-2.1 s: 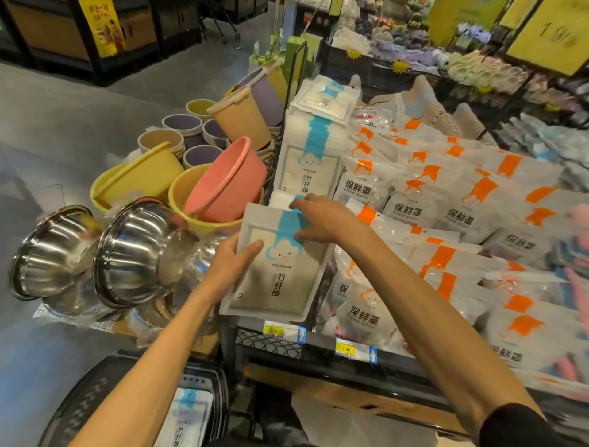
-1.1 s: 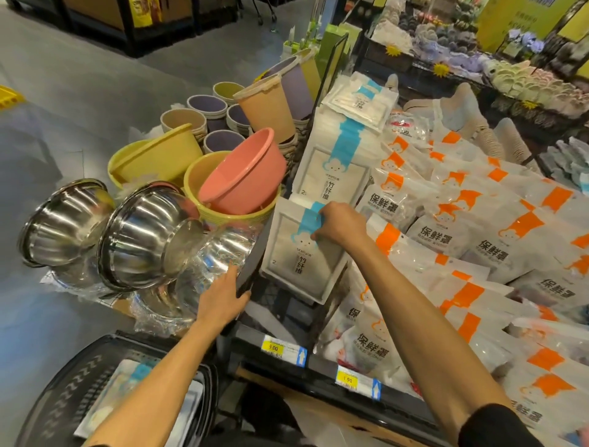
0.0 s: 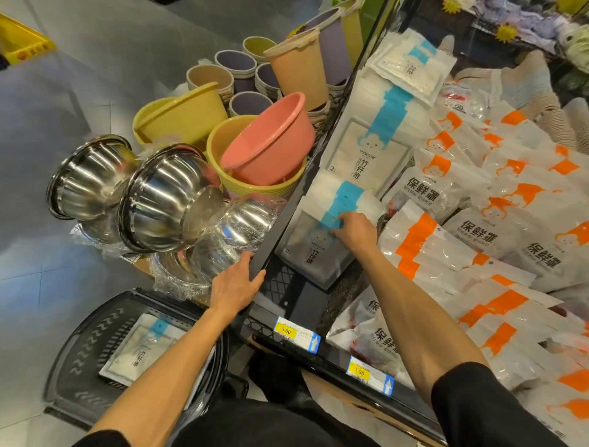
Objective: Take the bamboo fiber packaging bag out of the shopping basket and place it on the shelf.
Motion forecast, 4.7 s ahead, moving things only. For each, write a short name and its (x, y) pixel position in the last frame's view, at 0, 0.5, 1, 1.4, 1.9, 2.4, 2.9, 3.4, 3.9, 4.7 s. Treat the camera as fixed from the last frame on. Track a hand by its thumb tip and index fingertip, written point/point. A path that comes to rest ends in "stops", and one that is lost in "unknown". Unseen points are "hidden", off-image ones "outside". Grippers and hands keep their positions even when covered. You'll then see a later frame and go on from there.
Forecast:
left hand: (263, 268)/(251, 257) (260, 273)/(251, 256) (240, 270)/(238, 248) (227, 281)/(233, 243) (138, 369)/(148, 321) (13, 419)/(29, 362) outside (81, 356)/(88, 338) (137, 342)/(136, 329) (138, 341)/(131, 335)
right hand: (330, 232)/(339, 230) (334, 227)/(340, 214) (322, 256)/(331, 235) (300, 306)/(316, 273) (239, 393)/(265, 348) (125, 438)/(166, 381) (73, 413)/(109, 378) (144, 369)/(165, 353) (184, 364)/(201, 357) (184, 364)/(200, 364)

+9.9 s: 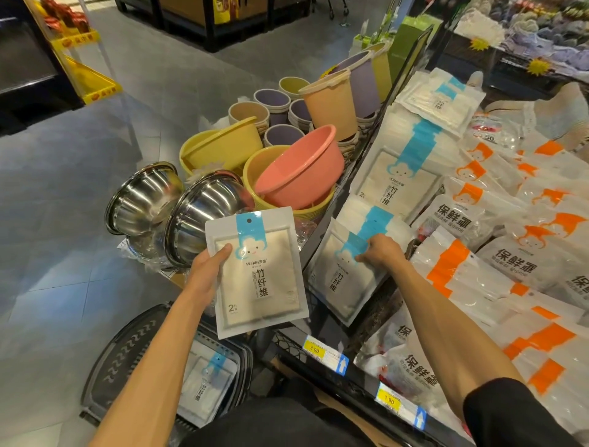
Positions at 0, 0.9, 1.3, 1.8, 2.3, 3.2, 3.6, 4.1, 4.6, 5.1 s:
white and blue bamboo fiber bag: (257, 272) (258, 274) (259, 275) (283, 269) (343, 271) (354, 266) (344, 275) (342, 278) (345, 279) (342, 273)
left hand: (230, 248)/(234, 243) (233, 251)/(236, 246) (235, 251)/(239, 246) (270, 240)/(274, 232) (342, 257)/(339, 243) (293, 286)/(284, 268) (292, 284)/(285, 268) (292, 286)/(282, 277) (335, 283)/(318, 283) (345, 264)/(315, 287)
right hand: (353, 257)/(369, 256) (359, 262)/(369, 260) (364, 256)/(370, 252) (376, 249)/(384, 223) (368, 260)/(372, 222) (359, 256)/(378, 252) (350, 267)/(364, 261) (350, 266)/(361, 261) (360, 260)/(364, 256) (364, 262)/(369, 228)

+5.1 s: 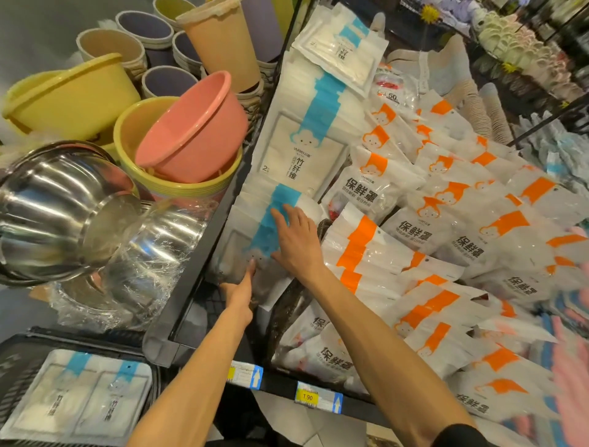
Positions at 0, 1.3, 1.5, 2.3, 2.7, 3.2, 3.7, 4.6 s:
white and blue bamboo fiber bag: (253, 261) (262, 249) stops
left hand: (253, 256)/(226, 279) (262, 250)/(238, 254) (259, 260)/(239, 249) (214, 316)/(209, 283) (153, 414)/(152, 371) outside outside outside
right hand: (273, 252)/(276, 211) (278, 239)/(287, 194) (281, 238)/(289, 203) (262, 348)/(276, 309) (248, 417)/(263, 364) outside outside (71, 440)/(94, 416)

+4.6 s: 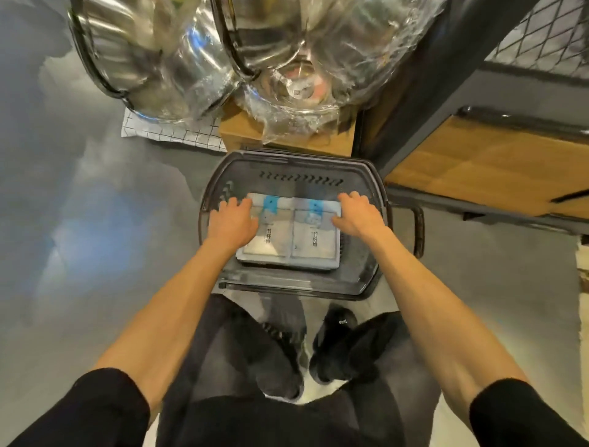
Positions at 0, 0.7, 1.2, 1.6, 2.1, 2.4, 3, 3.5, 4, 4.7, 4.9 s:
white and blue bamboo fiber bag: (315, 233) (314, 234) (312, 234) (306, 232) (360, 266) (522, 291) outside outside outside outside outside
white and blue bamboo fiber bag: (268, 229) (268, 230) (265, 230) (249, 226) (244, 257) (360, 291) outside outside outside outside outside
left hand: (253, 218)/(243, 206) (259, 221)/(243, 215) (258, 220)/(246, 217) (242, 212)/(243, 208) (226, 228)/(230, 226) (356, 239)/(357, 231) outside outside outside outside outside
right hand: (334, 217)/(342, 201) (321, 231)/(335, 220) (317, 233)/(339, 223) (323, 221)/(327, 217) (408, 246)/(405, 233) outside outside outside outside outside outside

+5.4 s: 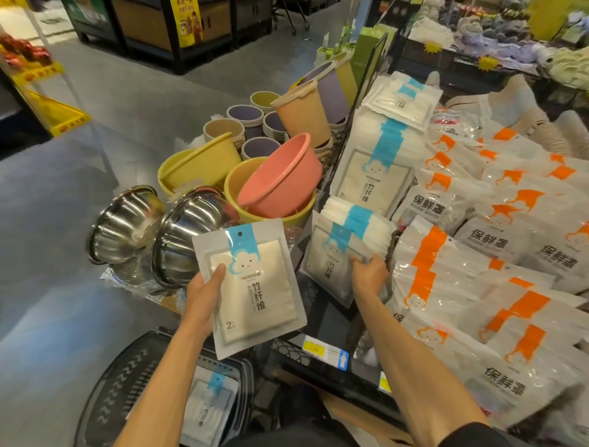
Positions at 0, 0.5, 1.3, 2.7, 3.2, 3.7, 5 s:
white and blue bamboo fiber bag: (250, 287) (253, 290) (261, 283) (334, 283) (352, 276) (343, 262) (334, 270)
left hand: (223, 266)/(227, 264) (224, 270)/(228, 266) (235, 261)/(238, 257) (324, 260)/(322, 257) (329, 247)/(325, 254) (288, 293)/(278, 272) (286, 293)/(278, 273)
right hand: (356, 256)/(359, 258) (352, 266)/(357, 264) (353, 256)/(359, 256) (361, 250)/(360, 216) (364, 254)/(385, 247) (346, 246)/(363, 239) (346, 254)/(348, 248)

